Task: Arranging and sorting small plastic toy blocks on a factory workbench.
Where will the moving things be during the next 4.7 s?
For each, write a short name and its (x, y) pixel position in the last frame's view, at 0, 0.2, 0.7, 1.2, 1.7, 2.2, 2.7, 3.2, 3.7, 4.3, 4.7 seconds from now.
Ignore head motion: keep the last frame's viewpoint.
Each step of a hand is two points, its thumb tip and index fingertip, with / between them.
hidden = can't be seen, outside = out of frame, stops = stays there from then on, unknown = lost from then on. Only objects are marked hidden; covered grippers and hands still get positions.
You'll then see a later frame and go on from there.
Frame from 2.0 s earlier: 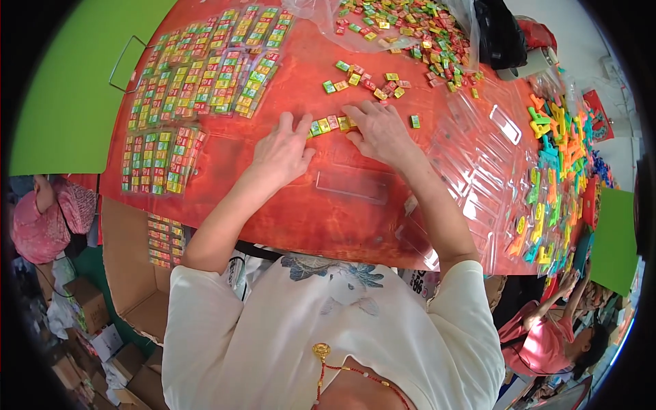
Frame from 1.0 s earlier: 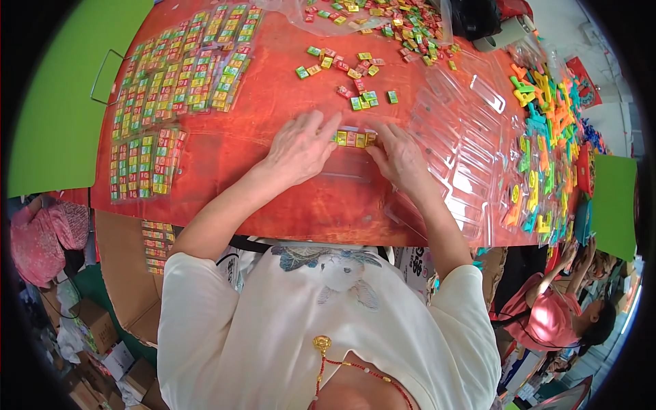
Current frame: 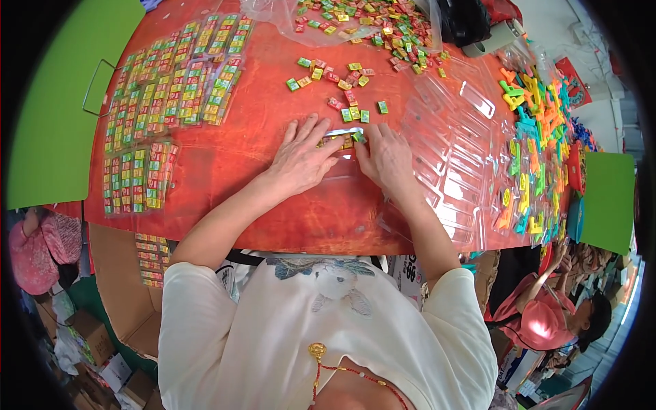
clear plastic tray: (336, 139) (336, 141) (324, 142) (287, 135) (231, 156) stops
row of colored toy blocks: (336, 141) (337, 144) (322, 144) (285, 137) (233, 157) stops
left hand: (333, 161)/(342, 138) (330, 156)/(337, 132) (319, 148)/(323, 114) (298, 151)/(304, 125) (295, 108)/(295, 79) (295, 98)/(294, 88) (307, 95)/(309, 73) (290, 102)/(283, 98) (291, 129)/(288, 114) (297, 106)/(293, 93) (305, 74)/(297, 70)
right hand: (360, 142)/(370, 135) (357, 144)/(369, 135) (355, 140)/(355, 129) (327, 133)/(324, 126) (359, 118)/(362, 108) (315, 92)/(317, 87) (338, 113)/(345, 107) (337, 108)/(344, 105) (325, 115)/(332, 106) (339, 87)/(343, 78) (332, 110)/(335, 101)

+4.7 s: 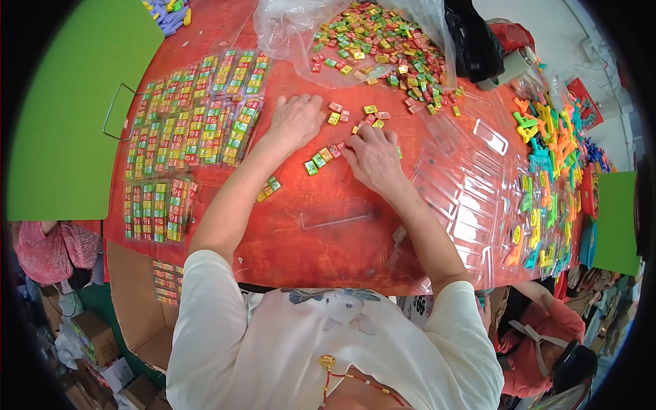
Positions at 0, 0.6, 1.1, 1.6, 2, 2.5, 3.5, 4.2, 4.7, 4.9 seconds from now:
clear plastic tray: (336, 213) (336, 213) (336, 213) (336, 213) (336, 213) (343, 222) (336, 229) stops
row of colored toy blocks: (324, 157) (326, 155) (328, 153) (329, 151) (327, 156) (342, 218) (337, 226) (338, 221) (342, 226) (336, 224)
left hand: (322, 114)/(314, 109) (306, 165)/(297, 166) (303, 179)/(297, 166) (311, 176)/(312, 146) (309, 164)/(312, 153) (317, 221)/(330, 207) unknown
right hand: (348, 152)/(351, 144) (362, 131)/(354, 123) (351, 201)/(349, 188) (353, 154)/(345, 133) (342, 159)/(337, 147) (356, 227)/(354, 211) (358, 244)/(360, 229) (355, 241)/(354, 222) (366, 239)/(370, 223) (349, 247)/(348, 231)

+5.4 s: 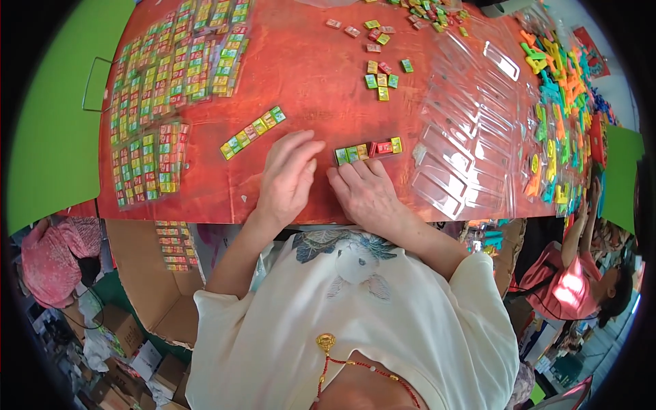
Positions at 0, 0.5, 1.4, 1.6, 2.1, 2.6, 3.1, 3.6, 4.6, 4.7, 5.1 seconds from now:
clear plastic tray: (368, 152) (388, 148) (375, 153) (377, 154) (377, 157) (376, 155) (377, 159) (381, 161) (375, 163) (375, 163) (369, 164)
row of colored toy blocks: (368, 152) (395, 145) (382, 152) (382, 153) (382, 157) hidden hidden hidden (378, 163) (377, 162) (371, 164)
yellow toy block: hidden hidden (385, 151) (383, 153) (383, 156) (381, 138) (381, 138) (381, 138) (381, 138) (381, 138) (390, 123)
left hand: (311, 163)/(318, 144) (373, 162)/(386, 143) (361, 163)/(370, 160) (356, 166)/(368, 162) (355, 165)/(368, 160) (356, 166)/(369, 160) (362, 164)/(369, 161) (365, 169)/(372, 160) (363, 176)/(365, 155) (363, 177)/(365, 155) (360, 177)/(361, 147)
right hand: (342, 190)/(334, 172) (362, 208)/(365, 198) (386, 166)/(382, 148) (394, 161)/(392, 147) (395, 165)/(395, 158) (394, 161)/(393, 151) (392, 160)/(399, 156) (401, 155)/(406, 154) (391, 160)/(401, 156) (392, 151)/(403, 146) (390, 126)/(397, 124)

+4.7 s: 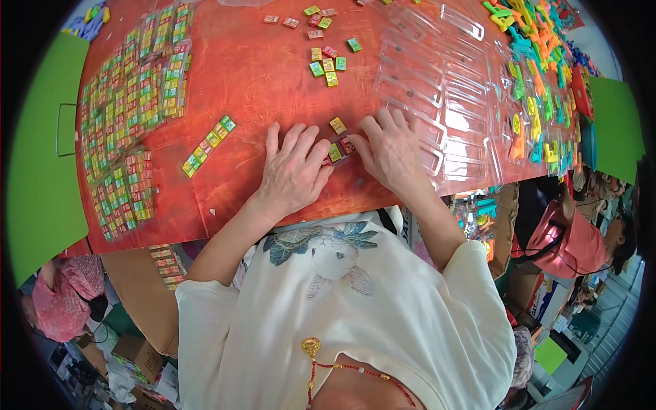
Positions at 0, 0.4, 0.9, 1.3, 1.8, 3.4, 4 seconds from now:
clear plastic tray: (336, 153) (329, 156) (332, 150) (332, 149) (323, 154) (203, 143) (174, 164)
row of colored toy blocks: (208, 146) (208, 146) (208, 146) (208, 146) (208, 146) (216, 131) hidden
row of colored toy blocks: (336, 153) (329, 156) (332, 150) (332, 148) (324, 153) (209, 139) (174, 164)
yellow toy block: (337, 125) (344, 108) (357, 138) (352, 140) (340, 143) hidden hidden
left hand: (328, 169)/(325, 147) (324, 170)/(319, 139) (338, 172)/(347, 140) (333, 169)/(337, 145) (314, 161)/(313, 131) (215, 161)/(195, 134) (252, 135)/(237, 97)
right hand: (353, 138)/(363, 130) (347, 111)/(355, 108) (361, 144)/(365, 137) (356, 144)/(361, 137) (352, 153)/(352, 130) (267, 136)/(242, 111) (306, 85)/(306, 55)

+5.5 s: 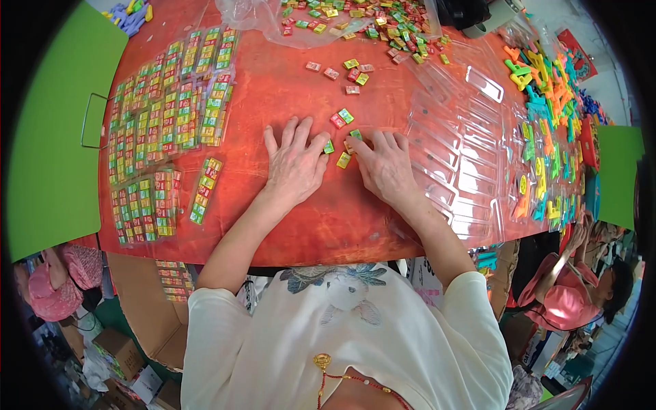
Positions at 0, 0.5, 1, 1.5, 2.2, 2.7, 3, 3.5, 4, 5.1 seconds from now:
green toy block: (346, 116) (346, 116) (346, 116) (346, 116) (346, 116) (346, 115) (357, 119) (372, 138) (360, 134) (343, 117)
left hand: (322, 157)/(324, 134) (310, 162)/(312, 141) (323, 168)/(322, 138) (320, 136)/(322, 115) (318, 128)/(316, 115) (303, 158)/(303, 139) (334, 92)/(337, 76) (313, 97)/(309, 91) (285, 123)/(278, 118) (294, 173)/(297, 140)
right hand: (362, 156)/(351, 139) (347, 177)/(348, 155) (363, 159)/(362, 145) (368, 147)/(360, 129) (364, 142)/(359, 127) (364, 138)/(353, 120) (361, 127)/(361, 119) (375, 146)/(377, 137) (364, 144)/(365, 130) (409, 230)/(411, 206)

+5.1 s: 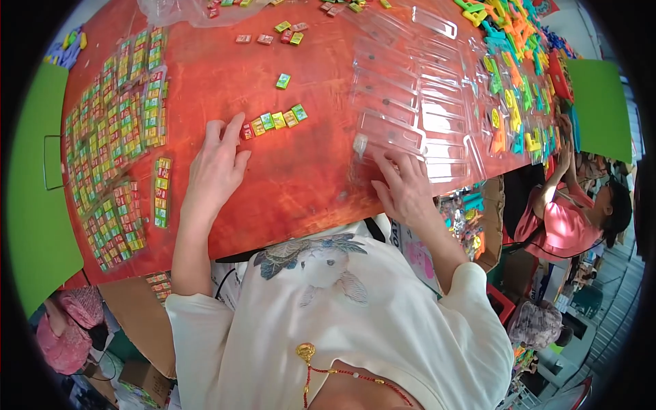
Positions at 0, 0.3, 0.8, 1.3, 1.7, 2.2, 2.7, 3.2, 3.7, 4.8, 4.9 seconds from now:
clear plastic tray: (384, 156) (378, 160) (316, 159) (278, 163) (278, 163) (280, 166) (279, 168) (277, 172) (282, 173) (286, 167) (286, 167)
clear plastic tray: (369, 174) (357, 179) (299, 190) (270, 214) stops
clear plastic tray: hidden (355, 195) (305, 209) (292, 222) stops
row of colored toy blocks: (273, 121) (273, 121) (265, 125) (263, 126) (259, 125) (277, 170) (276, 171) (271, 177) (279, 176) (283, 170) (283, 170)
left hand: (244, 151)/(239, 117) (241, 160)/(239, 117) (239, 152)/(238, 113) (242, 144)/(240, 115) (253, 135)/(254, 118) (263, 179)/(261, 150) (272, 203)/(255, 159) (271, 201)/(251, 158) (280, 191)/(268, 150) unknown
right hand: (379, 183)/(376, 157) (363, 184)/(363, 156) (314, 206)/(301, 182) (300, 136)/(289, 108) (282, 131)/(273, 116) (305, 169)/(296, 144) (312, 156)/(301, 143) (302, 167)/(283, 156) (301, 170)/(293, 154) (319, 164)/(303, 154) (321, 164)/(306, 153)

